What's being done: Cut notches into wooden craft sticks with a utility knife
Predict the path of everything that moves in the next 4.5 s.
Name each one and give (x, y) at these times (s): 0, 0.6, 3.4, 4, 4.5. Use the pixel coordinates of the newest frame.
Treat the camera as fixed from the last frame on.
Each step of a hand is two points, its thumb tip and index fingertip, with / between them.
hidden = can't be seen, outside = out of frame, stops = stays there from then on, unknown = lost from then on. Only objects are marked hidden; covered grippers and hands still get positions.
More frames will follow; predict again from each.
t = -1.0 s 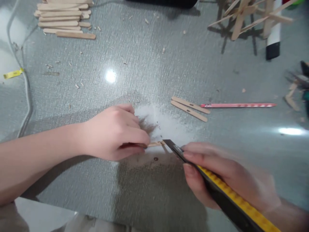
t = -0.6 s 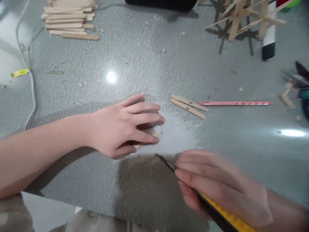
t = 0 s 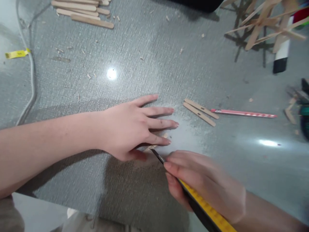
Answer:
yellow and black utility knife: (199, 205) (188, 214) hidden (200, 202) (199, 201)
right hand: (166, 163)/(181, 200) (173, 180)/(155, 182) unknown

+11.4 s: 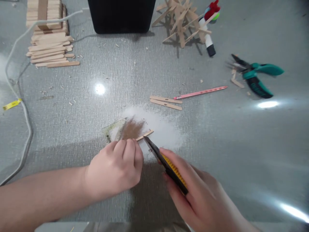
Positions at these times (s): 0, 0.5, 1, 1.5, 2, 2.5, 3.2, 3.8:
yellow and black utility knife: (169, 168) (167, 169) (164, 169) (163, 168) (165, 166) (164, 168) (160, 169) (159, 157)
left hand: (132, 151)/(136, 145) (136, 153)/(139, 143) (136, 153)/(141, 143) (137, 152)/(142, 143) (137, 153)/(141, 144) (137, 153)/(141, 143) (136, 148)/(140, 140) (136, 145)/(139, 142)
right hand: (171, 174)/(159, 152) (171, 177)/(156, 150) (170, 178)/(155, 147) (169, 179)/(156, 148) (171, 177)/(157, 147) (170, 176)/(156, 147) (167, 178)/(154, 147) (170, 170)/(154, 144)

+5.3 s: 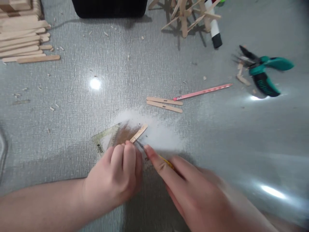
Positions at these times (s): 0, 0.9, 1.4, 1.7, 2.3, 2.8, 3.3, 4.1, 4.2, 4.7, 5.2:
yellow and black utility knife: (168, 165) (166, 161) (164, 161) (162, 162) (164, 157) (164, 159) (164, 158) (164, 159) (163, 160) (161, 160) (162, 165)
left hand: (130, 153)/(132, 150) (114, 148)/(119, 156) (114, 148)/(120, 157) (114, 147)/(120, 157) (114, 148)/(120, 155) (115, 147)/(119, 154) (117, 148)/(121, 154) (117, 146)/(122, 156) (117, 147)/(122, 156) (117, 147)/(122, 157) (114, 148)/(120, 154)
right hand: (176, 177)/(148, 149) (168, 173)/(142, 146) (171, 177)/(143, 147) (169, 171)/(143, 148) (172, 172)/(142, 146) (170, 170)/(140, 145) (169, 167)/(143, 145) (173, 170)/(142, 146) (171, 169)/(142, 147) (171, 170)/(142, 146) (171, 175)/(154, 151)

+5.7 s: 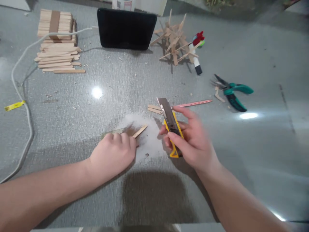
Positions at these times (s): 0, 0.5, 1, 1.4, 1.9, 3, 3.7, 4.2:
yellow and black utility knife: (171, 129) (196, 155) (192, 166) (196, 167) (204, 169) (182, 170) (179, 175) (174, 181)
wooden craft stick: (138, 133) (138, 134) (141, 139) (145, 142) (143, 150) stops
left hand: (122, 142)/(122, 149) (130, 148)/(132, 144) (135, 154)/(136, 148) (138, 146)/(134, 148) (140, 143)/(141, 144) (137, 140)/(139, 146) (136, 140)/(139, 146) (134, 139)/(135, 147)
right hand: (170, 134)/(170, 113) (181, 145)/(174, 133) (181, 164)/(168, 148) (169, 154)/(169, 146) (167, 155)/(163, 145) (154, 155)/(148, 152) (153, 158)/(146, 153) (151, 158)/(141, 157)

